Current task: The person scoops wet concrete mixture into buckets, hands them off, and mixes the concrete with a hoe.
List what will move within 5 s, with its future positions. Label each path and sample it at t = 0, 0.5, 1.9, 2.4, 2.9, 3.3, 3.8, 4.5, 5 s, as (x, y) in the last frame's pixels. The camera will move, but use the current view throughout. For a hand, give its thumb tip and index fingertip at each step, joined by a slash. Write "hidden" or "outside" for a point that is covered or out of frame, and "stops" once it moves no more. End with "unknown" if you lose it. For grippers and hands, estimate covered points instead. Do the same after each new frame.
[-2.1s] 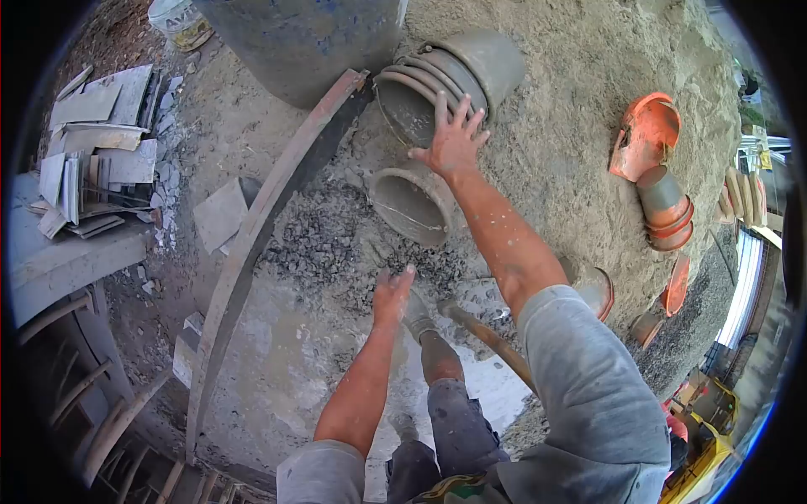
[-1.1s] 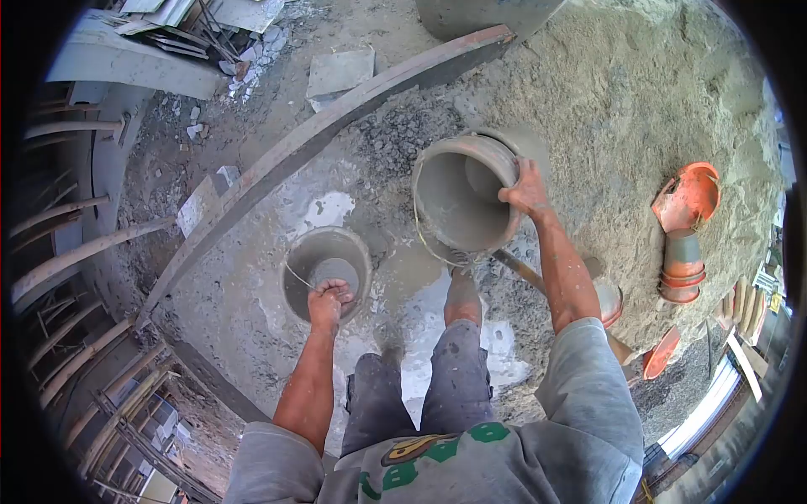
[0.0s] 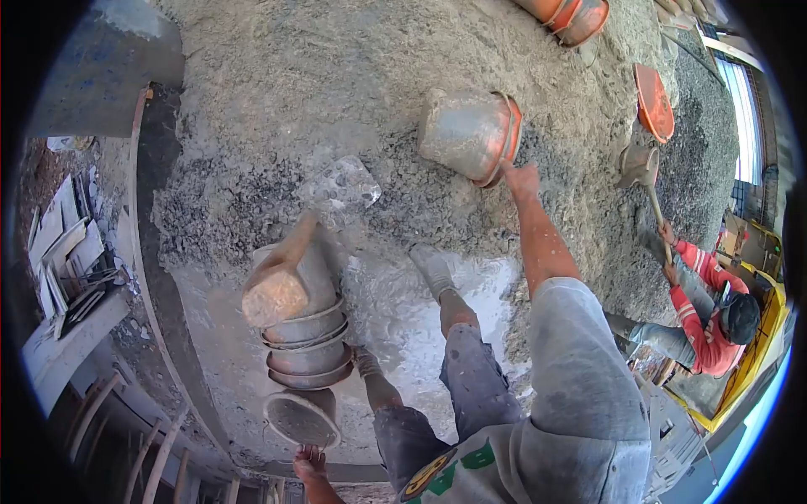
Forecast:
grey cement-coated bucket: (303, 417) (316, 432) (372, 402) (468, 106) (452, 432) outside outside outside outside
cement-stained orange outer bucket: (467, 136) (455, 207) (425, 319) stops
stack of orange buckets: (565, 15) (565, 15) (565, 15) outside (516, 44) (436, 182) (334, 355) (377, 324) (377, 324)
left hand: (299, 451)/(298, 446) (294, 448)/(291, 441) (350, 414)/(350, 408) (446, 248)/(444, 243) (471, 422)/(458, 412) (501, 448)/(495, 446) (552, 434)/(548, 436) (523, 497)/(518, 497) outside
right hand: (501, 161)/(527, 165) (475, 220)/(487, 215) (606, 15)/(631, 33) outside (533, 17)/outside (543, 279)/(525, 300) (425, 441)/(420, 442) (420, 478)/(404, 471) (388, 446)/(378, 438)

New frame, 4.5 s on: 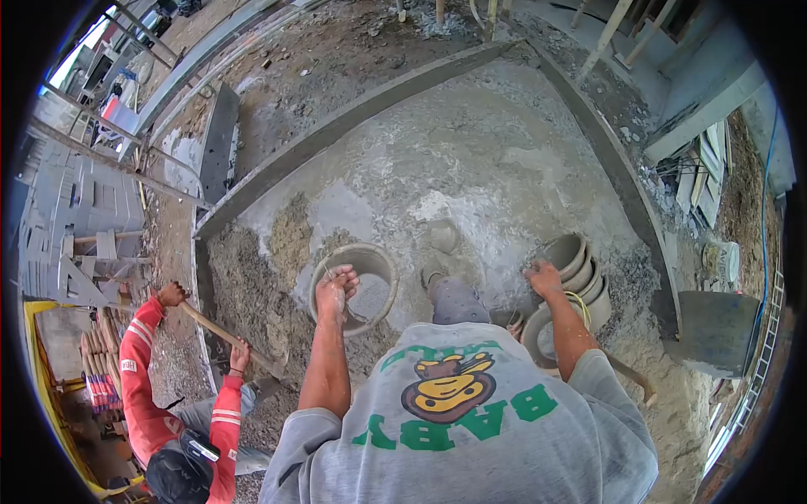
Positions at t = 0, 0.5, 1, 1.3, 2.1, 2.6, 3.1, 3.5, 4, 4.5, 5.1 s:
grey cement-coated bucket: (354, 289) (420, 117) (414, 78) (377, 55) (449, 169) (475, 218) (490, 215) (437, 165) (421, 110) outside outside
left hand: (344, 274)/(348, 268) (410, 111)/(413, 123) (407, 59)/(408, 69) (388, 45)/(387, 53) (456, 138)/(446, 149) (484, 188)/(475, 198) (468, 192)/(456, 193) (422, 139)/(414, 140) (430, 84)/(425, 90) outside outside
right hand: (525, 274)/(533, 266) (524, 256)/(531, 257) (474, 164)/(484, 176) (451, 153)/(463, 167) (436, 187)/(437, 207) (466, 243)/(465, 250) (477, 226)/(498, 229) (424, 180)/(445, 184) (413, 139)/(413, 140) outside outside

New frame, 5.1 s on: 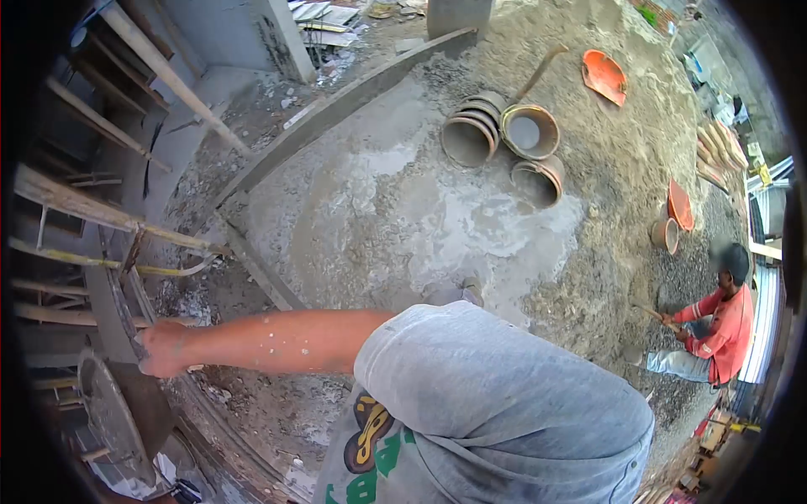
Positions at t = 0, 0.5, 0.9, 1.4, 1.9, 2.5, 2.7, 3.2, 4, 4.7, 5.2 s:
grey bucket with pale handle: hidden (479, 131) (478, 129) (464, 165) (460, 163) (381, 233) (375, 258) (394, 278) (305, 292) (111, 385) hidden
right hand: (151, 368)/(160, 351) (524, 244)/(531, 251) (484, 138)/(489, 127) (490, 173)/(491, 163) (470, 188)/(480, 171) (407, 240)/(402, 216) (392, 265)/(389, 242) (418, 279)/(418, 279) (366, 263)/(371, 263) (563, 344)/(560, 349) (550, 229)/(556, 225)

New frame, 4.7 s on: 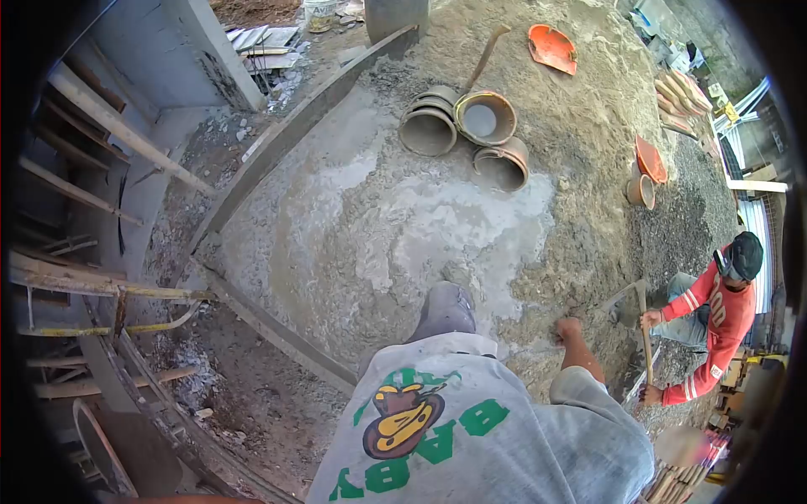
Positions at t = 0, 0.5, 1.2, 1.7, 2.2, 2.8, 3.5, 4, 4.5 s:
cement-stained orange outer bucket: (502, 165) (502, 165) (517, 162) (520, 187) stops
cement-stained orange bucket: (499, 171) (499, 171) (504, 174) (489, 208) (425, 271) (400, 295) (378, 309) (220, 458) hidden
right hand: (557, 324)/(556, 330) (523, 211)/(528, 207) (512, 178)/(514, 170) (494, 224)/(505, 206) (440, 296)/(439, 272) (422, 276)/(424, 276) (412, 286)/(416, 284) (254, 417)/(257, 413) (257, 368)/(255, 362)

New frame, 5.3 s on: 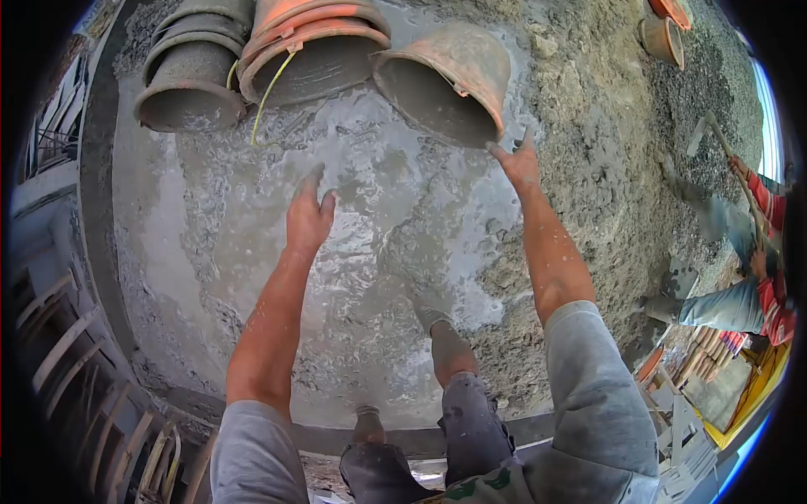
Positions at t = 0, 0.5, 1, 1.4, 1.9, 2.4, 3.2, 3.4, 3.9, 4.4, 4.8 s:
cement-stained orange outer bucket: (448, 86) (527, 98) (487, 164) (354, 265) (300, 377) (290, 461) outside hidden hidden hidden hidden
orange bucket with yellow handle: hidden hidden hidden hidden hidden hidden hidden hidden (148, 176) (234, 97) (199, 215)
left hand: (330, 197)/(318, 169) (436, 104)/(442, 124) (442, 251)/(446, 270) (360, 357)/(367, 364) (306, 436)/(320, 441) outside unknown
right hand: (491, 149)/(525, 132) (582, 121)/(589, 92) (511, 218)/(509, 181) (395, 304)/(372, 286) (338, 387)/(323, 362) (330, 447)/(324, 427) outside unknown

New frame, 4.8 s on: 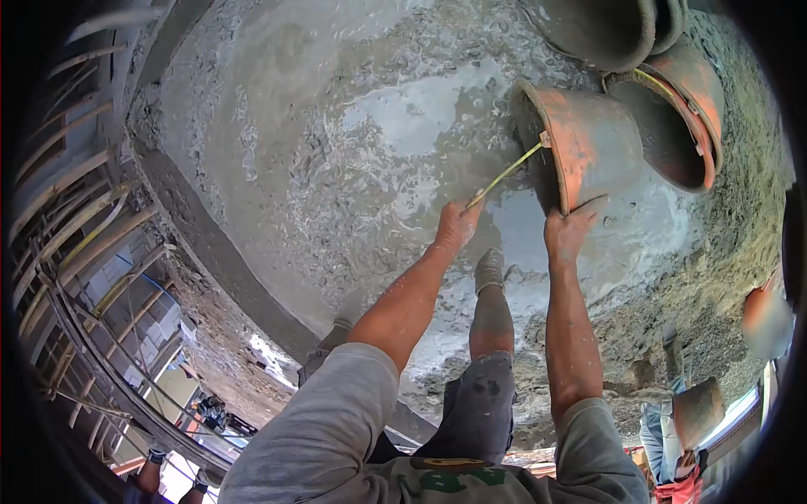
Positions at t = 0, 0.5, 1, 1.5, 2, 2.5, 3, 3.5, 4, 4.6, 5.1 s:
orange bucket with yellow handle: (577, 145) (328, 213) (220, 305) (227, 311) (148, 473) hidden hidden hidden hidden hidden hidden
grey bucket with orange-flecked rim: hidden hidden hidden hidden hidden hidden hidden outside outside (302, 32) (263, 172)
left hand: (490, 199)/(482, 219) (356, 273)/(365, 287) (265, 347)/(269, 345) (268, 328)/(285, 340) (147, 448)/(169, 451) unknown
right hand: (563, 208)/(608, 199) (401, 254)/(409, 222) (310, 301)/(313, 267) (352, 276)/(357, 265) (220, 419)/(230, 407) (130, 503)/(131, 498) (99, 403)/(102, 386) (632, 8)/(661, 8) (619, 61)/(617, 39) (387, 54)/(379, 3) (326, 193)/(319, 158)

